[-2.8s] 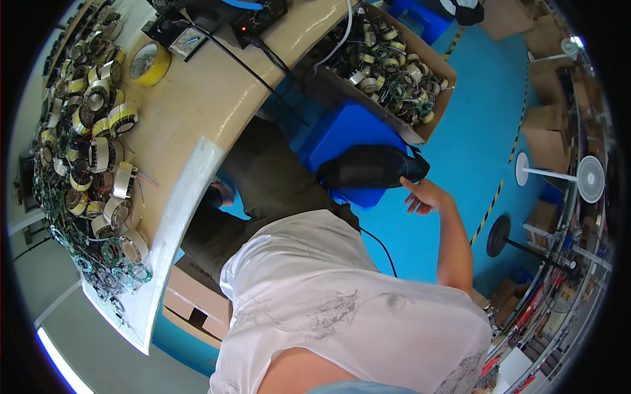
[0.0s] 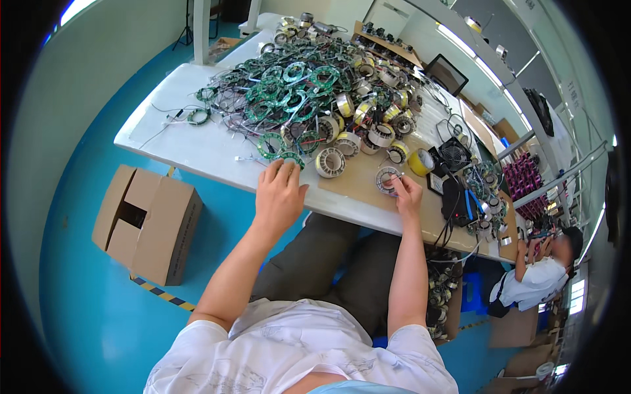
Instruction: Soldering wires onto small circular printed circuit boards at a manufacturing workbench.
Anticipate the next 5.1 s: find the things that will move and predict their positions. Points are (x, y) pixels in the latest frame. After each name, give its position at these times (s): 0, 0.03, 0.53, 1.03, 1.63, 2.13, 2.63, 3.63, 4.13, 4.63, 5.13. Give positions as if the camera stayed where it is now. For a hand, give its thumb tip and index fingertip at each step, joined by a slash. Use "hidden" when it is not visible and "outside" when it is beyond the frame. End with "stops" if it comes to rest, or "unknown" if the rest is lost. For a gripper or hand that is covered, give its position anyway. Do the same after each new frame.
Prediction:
green ring circuit board with wires: (287, 160) (287, 160) (281, 116) (288, 137) (287, 80) (212, 65) (223, 72) (415, 107) (390, 89) (396, 148) (392, 144)
left hand: (301, 185)/(298, 170) (300, 184)/(297, 169) (276, 117)/(275, 117) (280, 142)/(278, 136) (273, 70)/(276, 70) (199, 73)/(206, 64) (200, 63)/(212, 74) (422, 99)/(411, 106) (393, 75)/(391, 82) (398, 151)/(390, 150) (389, 146)/(388, 143)
right hand: (391, 177)/(387, 180) (391, 178)/(388, 178) (406, 194)/(413, 185) (322, 167)/(326, 153) (301, 157)/(290, 144) (292, 153)/(285, 141) (292, 150)/(285, 138) (388, 193)/(394, 184) (380, 184)/(404, 174) (391, 192)/(399, 180) (396, 190)/(396, 176)

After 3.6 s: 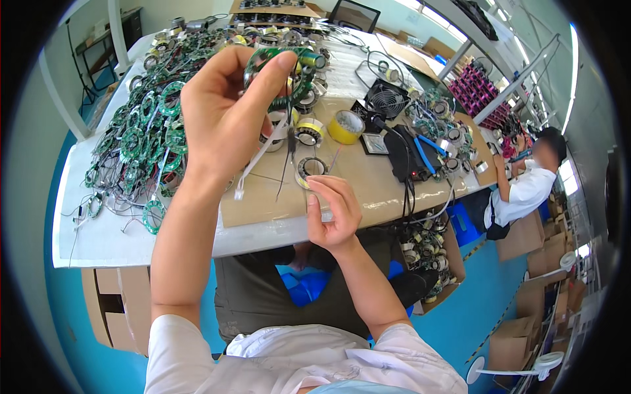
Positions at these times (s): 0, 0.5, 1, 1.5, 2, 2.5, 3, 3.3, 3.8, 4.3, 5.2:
metal stator ring with yellow tape: (312, 170) (312, 170) (323, 170) (325, 181) (322, 174) stops
green ring circuit board with wires: (281, 77) (246, 66) (302, 130) (297, 126) (301, 131) (299, 133) (306, 134) (307, 134) (311, 135) (309, 139) (302, 147)
left hand: (286, 60)/(275, 77) (237, 44)/(243, 55) (307, 133)/(296, 135) (293, 131)/(293, 126) (291, 136)/(292, 121) (287, 140)/(294, 124) (288, 143)/(297, 127) (291, 143)/(298, 128) (296, 146)/(304, 132) (295, 150)/(303, 134) (288, 153)/(294, 142)
right hand: (313, 195)/(312, 183) (304, 179)/(329, 154) (322, 181)/(327, 163) (326, 178)/(320, 160) (313, 142)/(313, 131) (301, 145)/(301, 136) (303, 145)/(306, 142) (304, 146)/(306, 143) (306, 148)/(309, 147) (305, 151)/(310, 148) (322, 164)/(324, 154)

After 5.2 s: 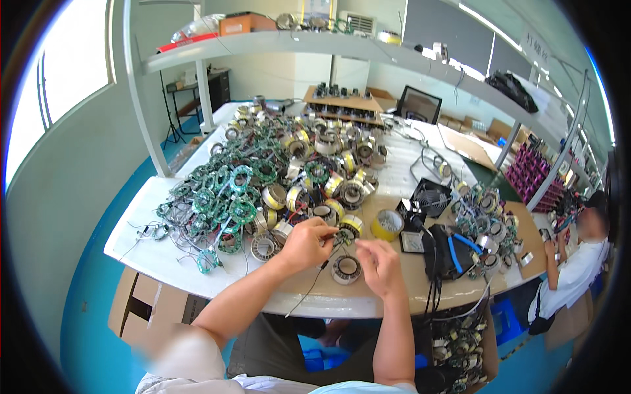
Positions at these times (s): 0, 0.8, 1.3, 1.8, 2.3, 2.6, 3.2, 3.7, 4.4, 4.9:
green ring circuit board with wires: (342, 236) (327, 248) stops
long silver solder wire: hidden hidden hidden (423, 51) (466, 13) outside (296, 311) (270, 355) (243, 359) (239, 361)
left hand: (330, 240)/(337, 231) (279, 281)/(278, 271) (284, 301)/(285, 288) (284, 303)/(284, 291) (282, 291)/(285, 286) (284, 283)/(287, 280) (226, 331)/(280, 254) (175, 374)/(233, 336) (128, 336)/(141, 331) (133, 341)/(140, 314)
right hand: (355, 254)/(360, 246) (398, 217)/(396, 193) (423, 52)/(421, 41) (423, 53)/(423, 53) (466, 8)/(465, 12) outside (299, 283)/(279, 275) (295, 301)/(287, 295) (318, 336)/(307, 327) (246, 338)/(238, 333)

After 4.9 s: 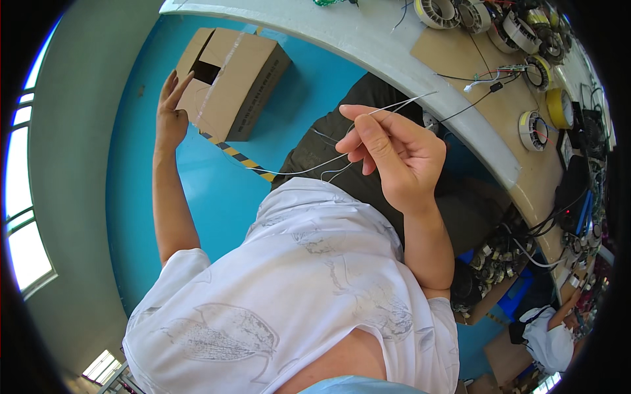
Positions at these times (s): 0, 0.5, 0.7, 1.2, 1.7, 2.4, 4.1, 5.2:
metal stator ring with yellow tape: (533, 130) (533, 130) (533, 130) (533, 130) (533, 130) (533, 130) (533, 131) (522, 119)
green ring circuit board with wires: (511, 71) (511, 71) (511, 71) (511, 71) (511, 71) (511, 71) (511, 71) (574, 97)
long silver solder wire: (330, 161) (325, 143) (301, 114) (252, 131) (336, 194) (363, 159) hidden (552, 68)
left hand: (176, 113)/(193, 75) (318, 143)/(322, 139) (282, 123)/(295, 123) (187, 95)/(212, 96) (193, 158)/(193, 157) (236, 185)/(245, 165) unknown
right hand: (362, 124)/(349, 111) (322, 129)/(326, 92) (322, 167)/(328, 121) (367, 162)/(365, 155) (495, 254)/(492, 235) (519, 247)/(521, 221) (527, 137)/(548, 143) (544, 115)/(545, 103)

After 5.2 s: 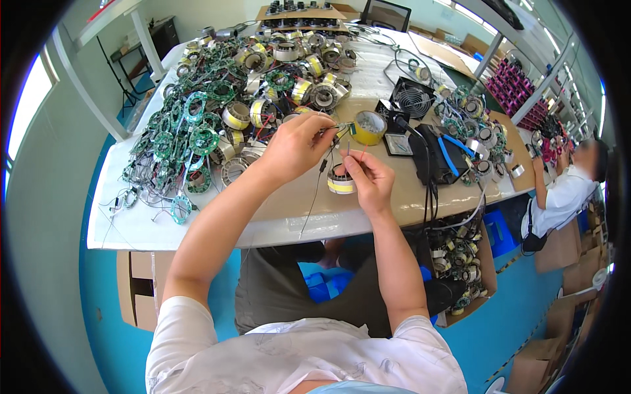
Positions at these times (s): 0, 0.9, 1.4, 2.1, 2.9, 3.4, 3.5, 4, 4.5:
metal stator ring with yellow tape: (341, 179) (331, 174) (333, 176) (330, 177) (333, 175) (334, 171) (334, 160) (332, 166) (332, 166)
green ring circuit board with wires: (342, 130) (332, 130) (333, 135) (329, 136) (332, 134) (332, 132) (332, 127) (334, 142) (334, 141)
long silver solder wire: (320, 128) (306, 130) (305, 131) (306, 134) (308, 137) (299, 128) (302, 136) (319, 149) (319, 149)
left hand: (331, 131)/(331, 124) (316, 136)/(322, 124) (319, 142)/(326, 131) (320, 141)/(321, 138) (319, 138)/(320, 136) (320, 141)/(323, 135) (322, 142)/(325, 133) (328, 157)/(335, 146) (332, 157)/(337, 147)
right hand: (346, 161)/(342, 151) (330, 146)/(329, 143) (327, 146)/(327, 145) (328, 148)/(326, 143) (334, 141)/(340, 141) (336, 139)/(341, 139) (338, 138)/(342, 137) (355, 138)/(356, 141) (348, 140)/(346, 134)

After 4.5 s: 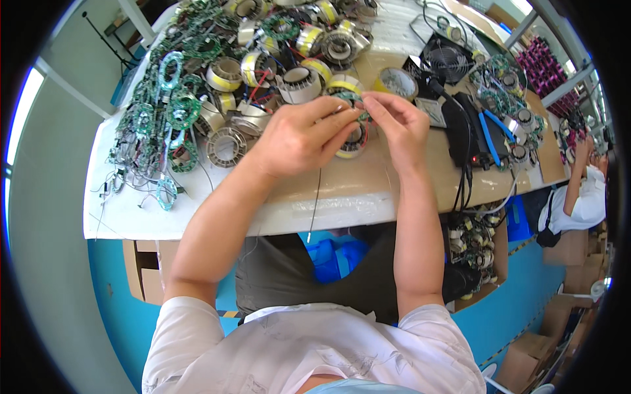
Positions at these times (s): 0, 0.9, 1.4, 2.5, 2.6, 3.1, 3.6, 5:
long silver solder wire: (330, 114) (311, 91) (301, 113) (274, 170) (274, 170) (276, 171) (288, 173) (291, 176)
black-handled soldering iron: (437, 88) (437, 88) (437, 88) (437, 88) (437, 88) (437, 88) (437, 88) (425, 135)
left hand: (347, 125)/(355, 113) (326, 62)/(325, 60) (321, 83)/(318, 81) (327, 92)/(322, 94) (327, 93)/(322, 94) (324, 94)/(316, 95) (330, 105)/(325, 104) (339, 108)/(335, 108)
right hand: (367, 102)/(365, 95) (358, 101)/(357, 91) (361, 100)/(360, 91) (365, 100)/(364, 88) (365, 100)/(364, 89) (365, 100)/(364, 89) (364, 100)/(363, 89) (446, 142)/(439, 135)

